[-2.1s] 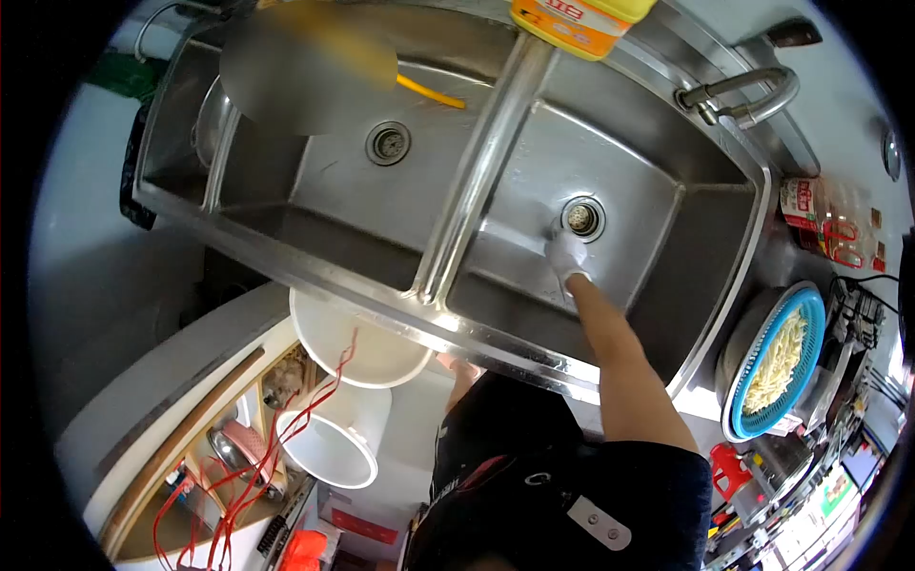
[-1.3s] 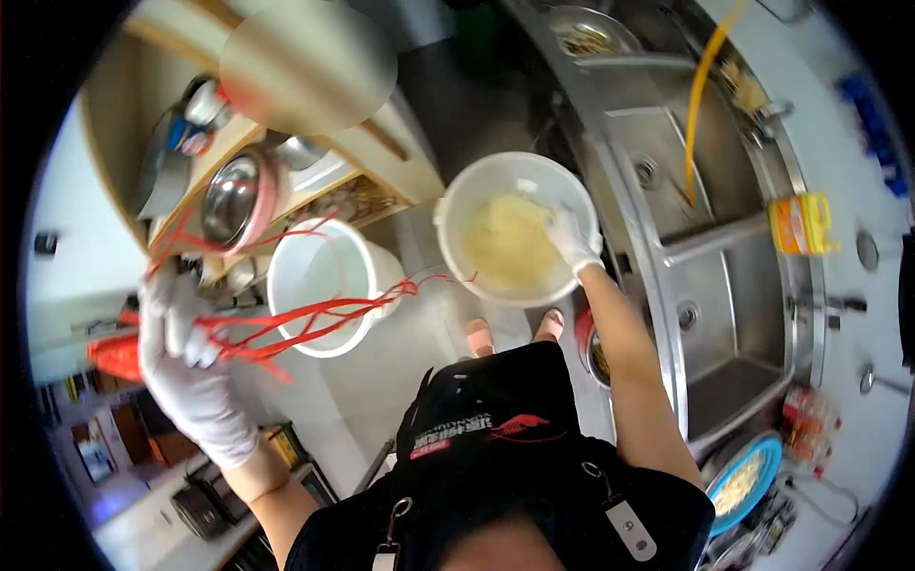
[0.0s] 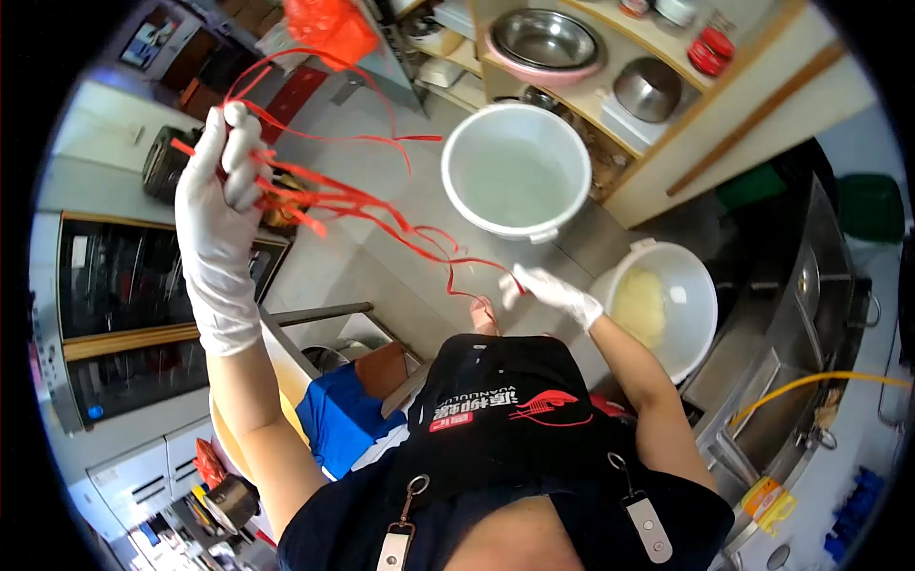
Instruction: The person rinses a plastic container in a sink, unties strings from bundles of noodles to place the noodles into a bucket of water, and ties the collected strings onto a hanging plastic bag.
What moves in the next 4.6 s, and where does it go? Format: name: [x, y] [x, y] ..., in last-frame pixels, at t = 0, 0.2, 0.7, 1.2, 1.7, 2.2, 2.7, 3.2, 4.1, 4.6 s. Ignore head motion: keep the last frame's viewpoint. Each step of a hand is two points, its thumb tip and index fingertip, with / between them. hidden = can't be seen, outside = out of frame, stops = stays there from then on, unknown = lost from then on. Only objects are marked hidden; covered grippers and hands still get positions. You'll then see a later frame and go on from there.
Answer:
bunch of red plastic strings: [326, 197] [239, 177] [204, 180] [207, 141] [218, 112] [206, 99] [194, 91] [192, 80] [246, 53] [248, 49]
left hand: [211, 112]/[239, 112] [147, 134]/[157, 130] [163, 144]/[173, 145] [181, 109]/[191, 110] [197, 87]/[206, 90] [190, 85]/[195, 87] [189, 89]/[194, 89] [189, 69]/[201, 67] [245, 37]/[254, 37] [250, 44]/[254, 50]
right hand: [516, 270]/[504, 287] [504, 263]/[508, 286] [314, 221]/[312, 209] [241, 120]/[237, 150] [244, 99]/[243, 114] [272, 57]/[268, 62] [292, 4]/[281, 15] outside [249, 49]/[253, 57] [250, 32]/[249, 37]

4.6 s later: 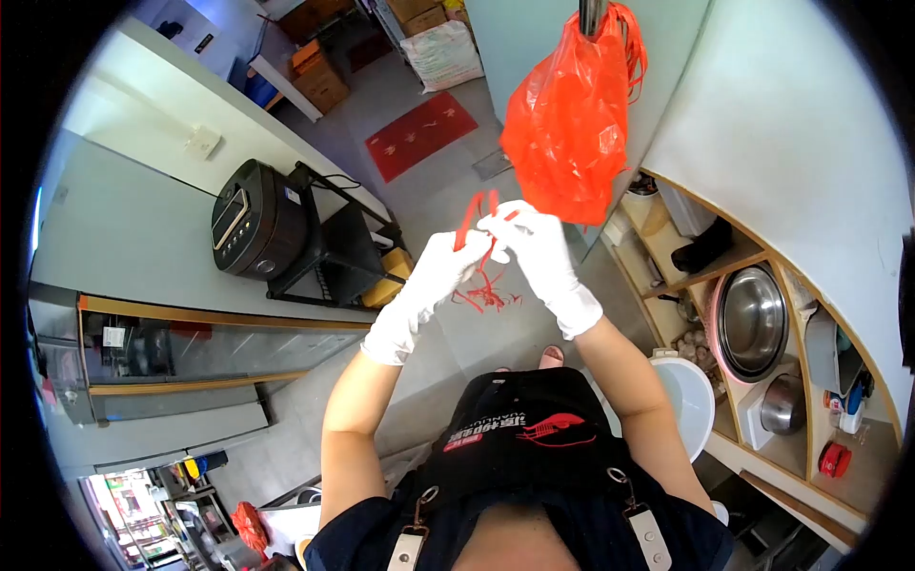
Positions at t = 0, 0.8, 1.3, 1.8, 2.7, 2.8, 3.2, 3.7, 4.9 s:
bunch of red plastic strings: [483, 264] [450, 298] [470, 265] [504, 249] [496, 255] [514, 274] [570, 251] [507, 233] [562, 257]
left hand: [485, 239]/[488, 259] [390, 203]/[445, 228] [457, 221]/[480, 258] [434, 189]/[469, 219] [452, 204]/[471, 198] [437, 201]/[456, 199] [374, 192]/[390, 188] [464, 174]/[476, 158] [543, 206]/[552, 204]
right hand: [498, 223]/[490, 229] [660, 168]/[648, 173] [487, 233]/[494, 248] [591, 183]/[595, 200] [537, 209]/[540, 226] [563, 190]/[565, 208] [671, 170]/[666, 181] [514, 195]/[505, 208] [587, 193]/[574, 207]

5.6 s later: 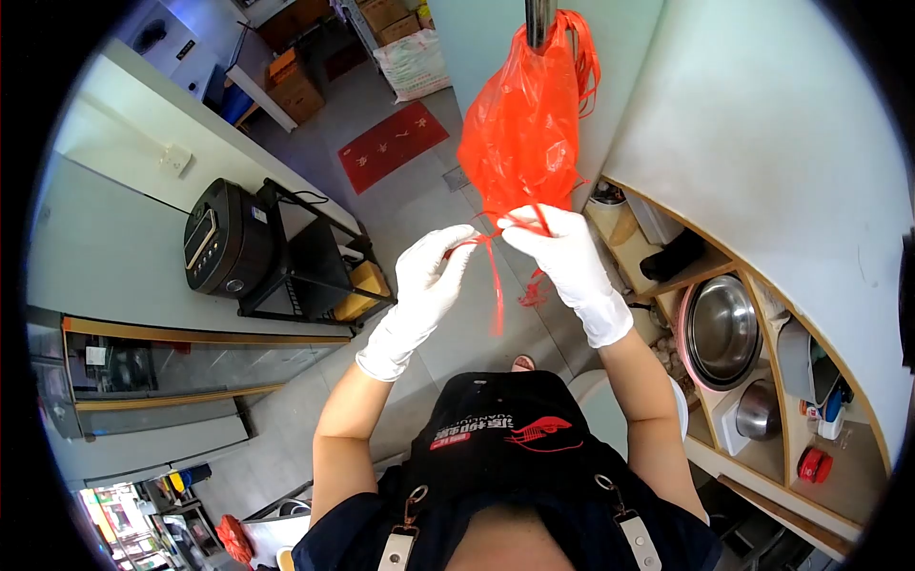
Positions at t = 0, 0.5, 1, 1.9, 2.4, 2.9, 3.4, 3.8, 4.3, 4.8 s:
bunch of red plastic strings: [508, 257] [488, 259] [475, 260] [492, 272] [570, 231] outside outside [581, 29] [529, 21] outside
left hand: [471, 246]/[469, 231] [425, 254]/[419, 229] [447, 267]/[443, 263] [465, 241]/[463, 209] [555, 154]/[569, 160] outside unknown
right hand: [513, 231]/[508, 224] [495, 243]/[495, 245] [467, 265]/[469, 261] [491, 246]/[488, 249] [588, 119]/[576, 130] [665, 104]/[701, 87] [614, 50]/[603, 45] [606, 39]/[614, 43] [590, 47]/[597, 35] [508, 6]/outside

